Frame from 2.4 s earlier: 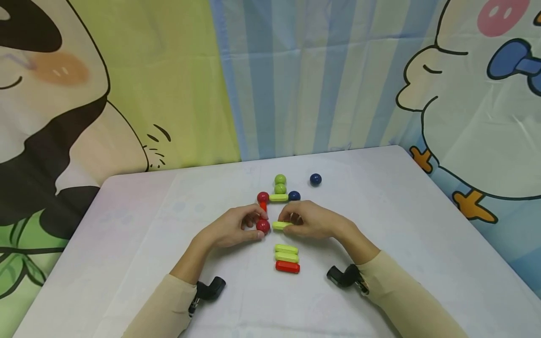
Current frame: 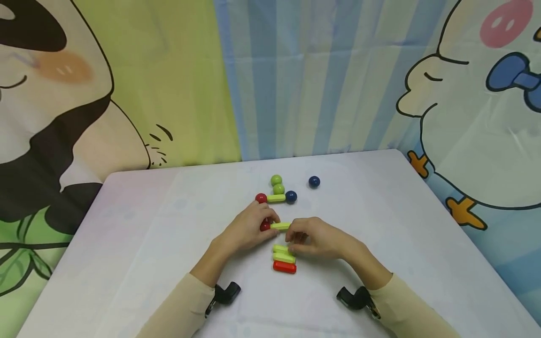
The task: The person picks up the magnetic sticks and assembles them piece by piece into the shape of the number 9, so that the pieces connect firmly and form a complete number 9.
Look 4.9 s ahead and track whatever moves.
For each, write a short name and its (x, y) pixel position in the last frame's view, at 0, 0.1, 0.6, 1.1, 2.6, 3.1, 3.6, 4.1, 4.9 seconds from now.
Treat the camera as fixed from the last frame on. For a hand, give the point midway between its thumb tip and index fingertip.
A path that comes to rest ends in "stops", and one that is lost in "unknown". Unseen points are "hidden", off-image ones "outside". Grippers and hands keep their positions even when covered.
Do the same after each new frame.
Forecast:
yellow-green magnetic stick: (283, 249) (283, 249) (282, 250) (283, 250) (298, 207) (297, 205) (296, 208) stops
left hand: (276, 229) (275, 230) (275, 229) (274, 229) (277, 217) (277, 199) stops
right hand: (286, 249) (285, 251) (283, 253) (278, 253) (296, 211) (297, 209) (295, 211) (293, 212) (299, 203)

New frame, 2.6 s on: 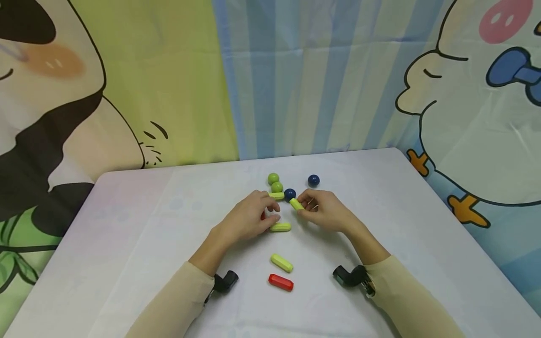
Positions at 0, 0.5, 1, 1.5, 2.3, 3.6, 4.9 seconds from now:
dark blue magnetic ball: (313, 180) (313, 180) (313, 180) (313, 180) (313, 180) (313, 180) (321, 198)
left hand: (276, 217) (276, 198) (274, 197) (274, 197) (273, 196) (273, 224) (273, 230)
right hand: (296, 210) (296, 209) (294, 210) (293, 211) (299, 202) (305, 184) (317, 200)

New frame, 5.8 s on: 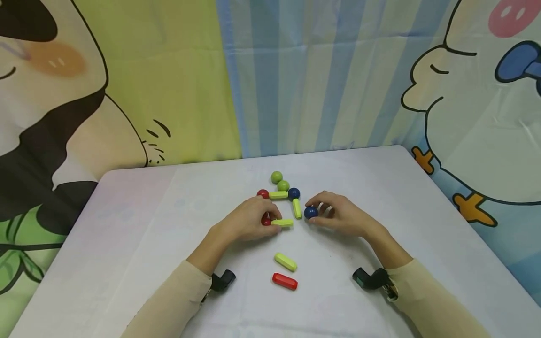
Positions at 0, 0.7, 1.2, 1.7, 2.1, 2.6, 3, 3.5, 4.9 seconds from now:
dark blue magnetic ball: (310, 212) (300, 222) stops
left hand: (277, 226) (277, 227) (277, 227) (280, 228) (292, 228) (294, 228) (293, 228) (291, 228) (273, 211)
right hand: (308, 215) (297, 226) (299, 207) (298, 204) stops

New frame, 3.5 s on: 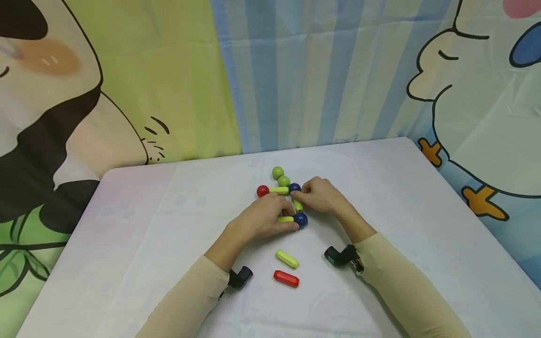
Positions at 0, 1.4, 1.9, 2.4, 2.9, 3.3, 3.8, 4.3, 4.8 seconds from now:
left hand: (293, 225) (274, 207) (266, 207) (267, 211) stops
right hand: (297, 200) (299, 198) (298, 201) (295, 211) (287, 226) (282, 241) (281, 251) (283, 259) (289, 262)

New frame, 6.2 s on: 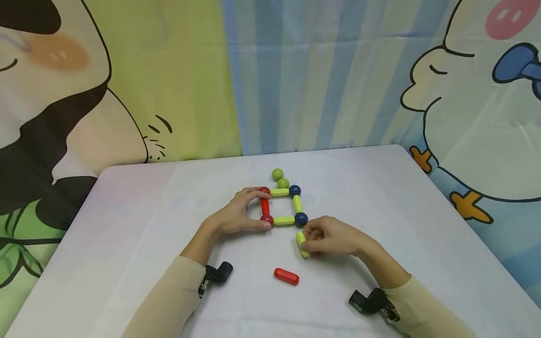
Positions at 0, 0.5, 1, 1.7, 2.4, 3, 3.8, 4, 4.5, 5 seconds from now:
right hand: (302, 249) (303, 246) (304, 242) (303, 234) (304, 222) (302, 212) (288, 182) (287, 180) (279, 181) (279, 181)

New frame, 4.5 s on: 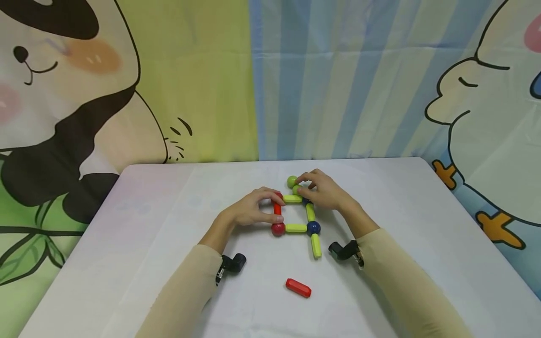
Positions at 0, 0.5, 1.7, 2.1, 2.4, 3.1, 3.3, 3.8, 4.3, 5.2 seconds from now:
green magnetic ball: (298, 190) (299, 190) (327, 199) (333, 207) (341, 217) (342, 236) (340, 246) (336, 255) (328, 262) (322, 259)
left hand: (281, 214) (281, 214) (287, 212) (296, 218) (304, 231) (313, 240) (314, 242) (313, 243) (314, 239) (313, 238)
right hand: (295, 188) (294, 189) (322, 199) (329, 208) (337, 218) (339, 239) (337, 247) (331, 258) (326, 263) (320, 259)

